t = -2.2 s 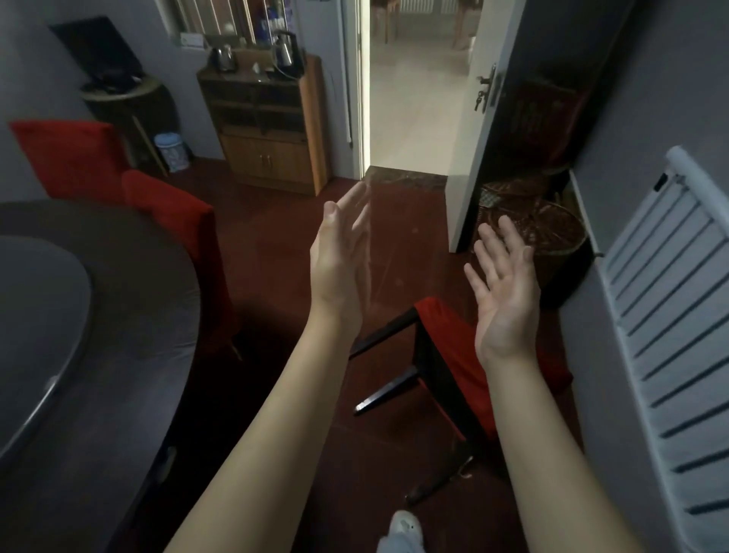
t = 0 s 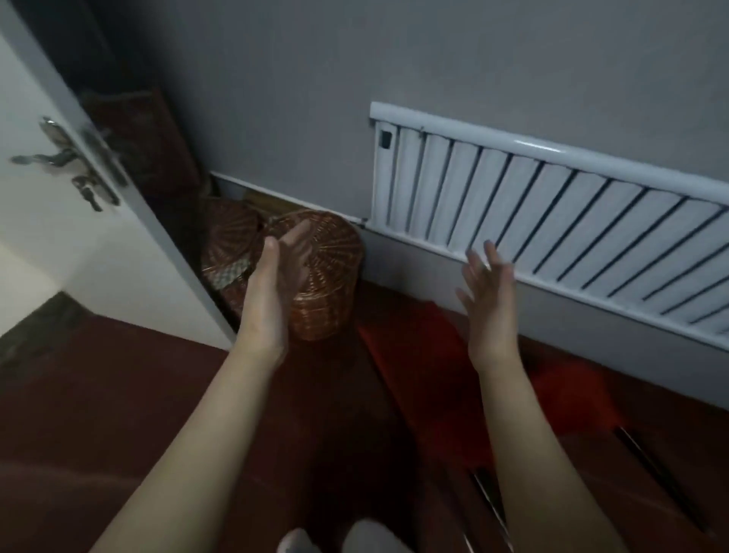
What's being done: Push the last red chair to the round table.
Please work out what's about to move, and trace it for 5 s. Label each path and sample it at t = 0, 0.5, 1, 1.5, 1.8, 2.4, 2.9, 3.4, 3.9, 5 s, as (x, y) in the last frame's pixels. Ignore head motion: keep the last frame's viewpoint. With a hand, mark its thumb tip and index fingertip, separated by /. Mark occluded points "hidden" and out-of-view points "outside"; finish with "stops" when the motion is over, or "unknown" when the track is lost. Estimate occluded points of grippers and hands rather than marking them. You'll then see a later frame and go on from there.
red fabric-covered dining chair: (461, 399) (461, 399) (461, 399) (461, 399) (461, 399) (423, 363) (423, 364) (447, 359) (483, 373) (575, 453)
left hand: (271, 239)/(307, 225) (375, 218)/(394, 222) (383, 242)/(394, 245) (378, 301)/(382, 299) (376, 317)/(375, 314) (386, 321)/(373, 330) (385, 321)/(370, 330) (398, 303)/(384, 313) (424, 288)/(414, 311) (510, 296)/(503, 347)
right hand: (509, 268)/(490, 251) (502, 280)/(494, 274) (456, 276)/(453, 277) (390, 325)/(402, 325) (376, 347)/(396, 342) (370, 358)/(394, 348) (366, 358)/(392, 348) (399, 317)/(416, 322) (445, 287)/(465, 304) (509, 342)/(538, 363)

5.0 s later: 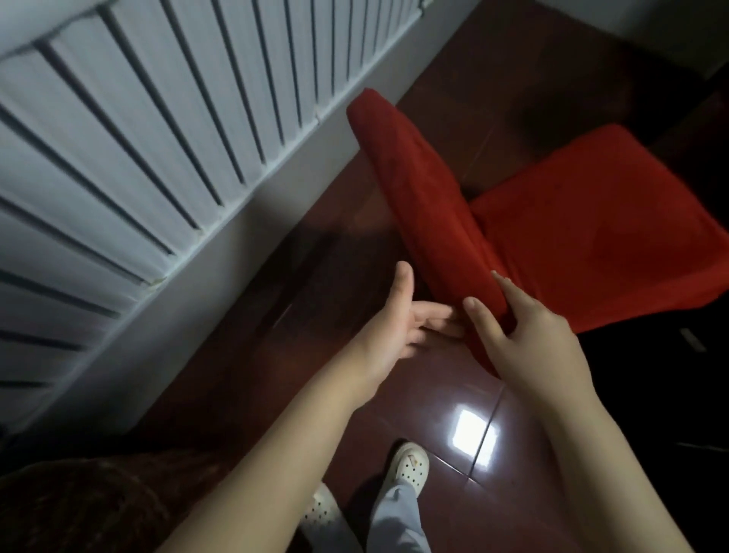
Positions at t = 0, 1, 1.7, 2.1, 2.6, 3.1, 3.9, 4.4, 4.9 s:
red fabric-covered dining chair: (518, 257) (647, 179) (635, 134) (675, 112) (649, 98) (600, 107) (591, 90) (622, 82) (663, 81)
left hand: (409, 269)/(462, 308) (527, 192)/(549, 147) (542, 133)/(593, 122) (588, 116)/(635, 105) (550, 104)/(631, 94) (502, 122)/(571, 118) (510, 51)/(575, 58) (580, 43)/(636, 40) (619, 47)/(659, 12)
right hand: (467, 300)/(490, 267) (585, 246)/(591, 216) (615, 237)/(630, 190) (601, 189)/(725, 110) (623, 181)/(662, 167) (565, 185)/(605, 180) (540, 131)/(567, 136) (604, 103)/(647, 117) (649, 106)/(698, 118)

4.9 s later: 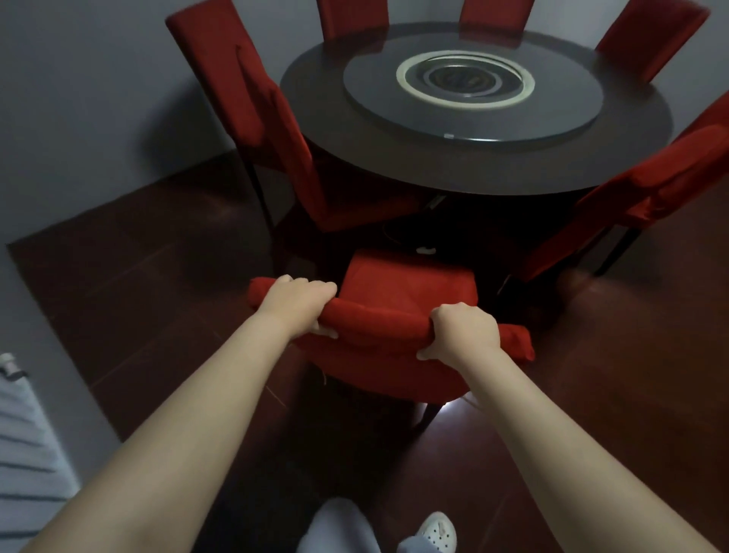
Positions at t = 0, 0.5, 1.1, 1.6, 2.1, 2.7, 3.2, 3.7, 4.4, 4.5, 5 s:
red fabric-covered dining chair: (393, 331) (364, 323) (398, 228) (416, 175) (411, 161) (432, 152) (445, 144) (442, 150) (433, 171) (432, 170) (422, 164)
left hand: (339, 336)/(324, 302) (333, 330)/(329, 292) (373, 190)/(372, 170) (403, 126)/(387, 108) (406, 108)/(397, 112) (434, 103)/(422, 103) (446, 92)/(435, 90) (441, 102)/(428, 102) (425, 142)/(416, 138) (423, 140)/(415, 135) (406, 124)/(399, 107)
right hand: (416, 352)/(436, 330) (416, 357)/(435, 327) (450, 200)/(467, 189) (461, 130)/(503, 120) (461, 110)/(502, 113) (490, 104)/(528, 112) (496, 100)/(533, 110) (490, 107)/(530, 115) (481, 149)/(524, 140) (477, 145)/(520, 141) (461, 138)/(502, 138)

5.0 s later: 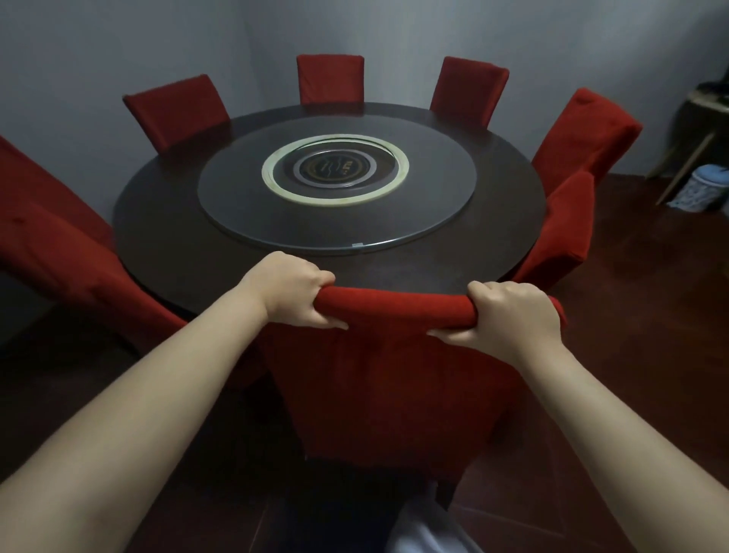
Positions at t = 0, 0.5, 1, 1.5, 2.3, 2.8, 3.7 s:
red fabric-covered dining chair: (393, 382) (410, 378) (366, 398) (296, 429) (277, 490) (318, 484) (385, 483)
left hand: (344, 329)/(317, 294) (362, 321)/(324, 295) (322, 342)/(289, 312) (262, 386)/(248, 348) (235, 459)/(234, 395) (278, 473)/(255, 420) (315, 482)/(298, 427)
right hand: (431, 328)/(486, 314) (445, 321)/(500, 305) (406, 353)/(460, 344) (341, 404)/(395, 406) (319, 503)/(367, 494) (375, 484)/(426, 467) (421, 449)/(449, 428)

